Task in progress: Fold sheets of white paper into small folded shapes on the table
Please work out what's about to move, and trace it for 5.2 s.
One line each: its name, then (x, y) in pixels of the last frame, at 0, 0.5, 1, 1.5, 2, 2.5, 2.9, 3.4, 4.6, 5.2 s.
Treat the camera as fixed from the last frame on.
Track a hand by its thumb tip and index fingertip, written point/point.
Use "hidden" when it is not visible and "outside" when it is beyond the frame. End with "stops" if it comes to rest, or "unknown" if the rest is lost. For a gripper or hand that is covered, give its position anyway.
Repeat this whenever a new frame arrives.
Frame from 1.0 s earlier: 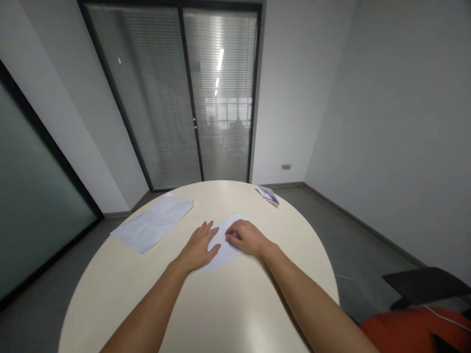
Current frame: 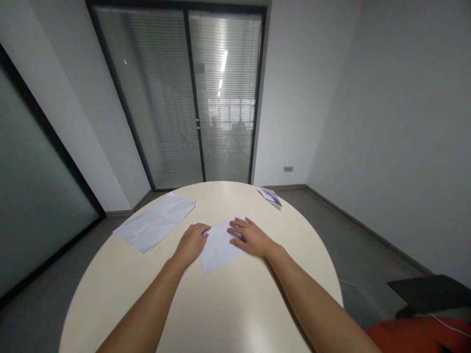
folded white paper sheet: (220, 243) (223, 233) (227, 229) (229, 224) (228, 222) (228, 214) (229, 218) (231, 229) (237, 244) (235, 238)
left hand: (205, 234)/(211, 229) (220, 243)/(222, 233) (218, 238)/(217, 238) (219, 242)/(221, 234) (209, 223)/(210, 224) (204, 214)/(203, 214) (202, 215)/(200, 214) (200, 218)/(202, 212) (235, 259)/(240, 243) (225, 243)/(225, 229)
right hand: (230, 243)/(226, 233) (226, 252)/(223, 237) (230, 238)/(232, 239) (233, 234)/(231, 238) (246, 216)/(243, 220) (259, 204)/(254, 206) (250, 211)/(252, 205) (249, 218)/(251, 217) (238, 233)/(236, 220) (234, 241)/(230, 225)

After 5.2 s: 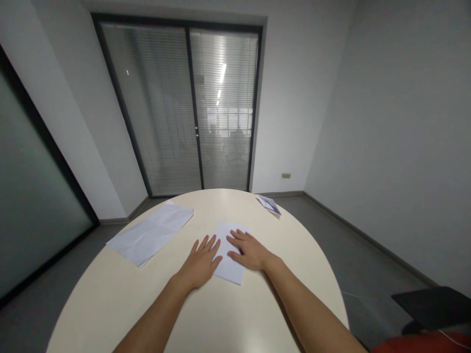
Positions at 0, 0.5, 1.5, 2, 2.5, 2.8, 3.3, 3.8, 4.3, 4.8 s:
folded white paper sheet: (230, 252) (229, 249) (226, 247) (228, 252) (228, 251) (228, 249) (224, 248) (222, 245) stops
left hand: (220, 257)/(221, 242) (219, 256)/(220, 242) (233, 285)/(233, 251) (228, 289)/(235, 264) (222, 281)/(231, 268) (224, 265)/(227, 267) (213, 249)/(215, 246) (212, 250)/(215, 240) (220, 258)/(212, 242) (214, 254)/(207, 240)
right hand: (229, 255)/(226, 237) (230, 248)/(234, 231) (238, 238)/(239, 229) (236, 239)/(237, 227) (234, 244)/(233, 231) (233, 245)/(230, 238) (227, 246)/(226, 241) (224, 254)/(228, 236) (223, 260)/(227, 237) (226, 259)/(228, 239)

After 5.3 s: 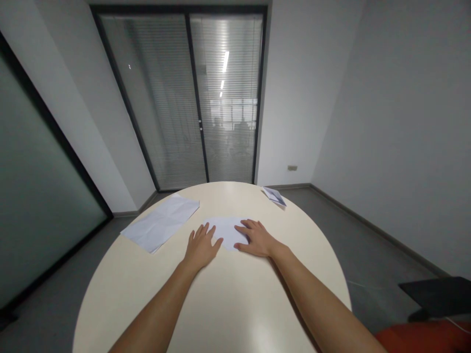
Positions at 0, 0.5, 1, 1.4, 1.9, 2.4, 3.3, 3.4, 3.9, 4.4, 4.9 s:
folded white paper sheet: (227, 233) (226, 232) (227, 230) (227, 227) (227, 225) (226, 224) (229, 227) (229, 227) (229, 228) (234, 241) (234, 242)
left hand: (220, 239)/(215, 227) (221, 240)/(217, 227) (221, 239)/(225, 237) (225, 244)/(228, 243) (223, 240)/(226, 243) (222, 237)/(225, 240) (222, 240)/(228, 236) (222, 241)/(228, 235) (221, 241)/(227, 235) (220, 240)/(226, 236) (232, 247)/(229, 234)
right hand: (235, 247)/(235, 227) (235, 254)/(233, 228) (234, 252)/(231, 230) (235, 249)/(231, 235) (236, 239)/(236, 241) (240, 228)/(238, 230) (243, 230)/(235, 224) (237, 231)/(231, 224) (234, 237)/(231, 227) (233, 245)/(238, 247) (231, 243)/(232, 226)

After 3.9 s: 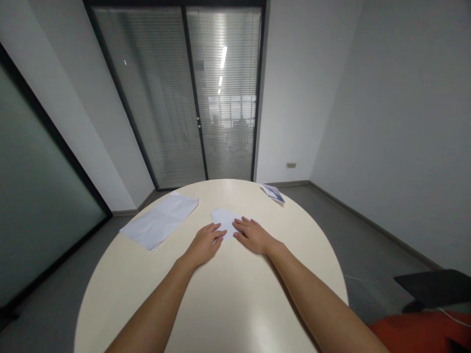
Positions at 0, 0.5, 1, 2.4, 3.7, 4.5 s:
folded white paper sheet: (229, 225) (234, 237) (234, 239) (226, 245) (229, 234) (229, 233)
left hand: (221, 238)/(226, 232) (220, 237)/(225, 233) (231, 244)/(229, 231) (228, 246)/(231, 232) stops
right hand: (234, 234)/(231, 224) (233, 242)/(238, 244) (231, 240)/(231, 223) (227, 236)/(224, 225) (231, 249)/(231, 223) (234, 245)/(233, 234)

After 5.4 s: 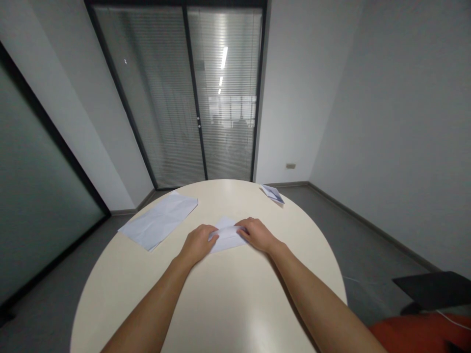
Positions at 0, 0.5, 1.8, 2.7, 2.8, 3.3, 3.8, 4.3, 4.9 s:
folded white paper sheet: (227, 235) (227, 232) (226, 231) (226, 231) (226, 231) (224, 236) (225, 238) (222, 230) (229, 225)
left hand: (216, 235)/(218, 232) (215, 236)/(224, 235) (229, 243)/(231, 228) (224, 236)/(224, 231) (224, 236)/(225, 231) (224, 236)/(223, 229) (219, 238)/(226, 231) (230, 245)/(228, 237) (223, 232)/(228, 232)
right hand: (239, 230)/(234, 228) (238, 227)/(232, 221) (230, 236)/(233, 220) (233, 239)/(233, 236) (233, 239)/(234, 237) (235, 238)/(238, 243) (241, 231)/(233, 222) (239, 229)/(234, 229) (241, 229)/(234, 225)

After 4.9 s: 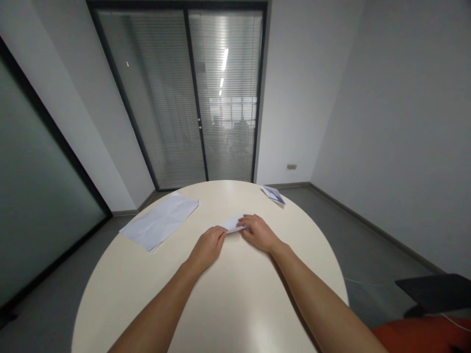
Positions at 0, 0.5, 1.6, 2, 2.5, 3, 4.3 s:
folded white paper sheet: (230, 227) (230, 224) (231, 234) (228, 240) (231, 239) (226, 236) (228, 235)
left hand: (225, 233)/(230, 234) (216, 228)/(218, 227) (214, 236)/(217, 227) (218, 241)/(228, 237) (222, 240)/(230, 236) (214, 235)/(213, 231) (214, 235)/(214, 228)
right hand: (243, 231)/(236, 226) (243, 225)/(241, 222) (249, 227)/(246, 218) (229, 233)/(224, 226) (239, 232)/(237, 221) (235, 236)/(229, 230) (235, 243)/(229, 232)

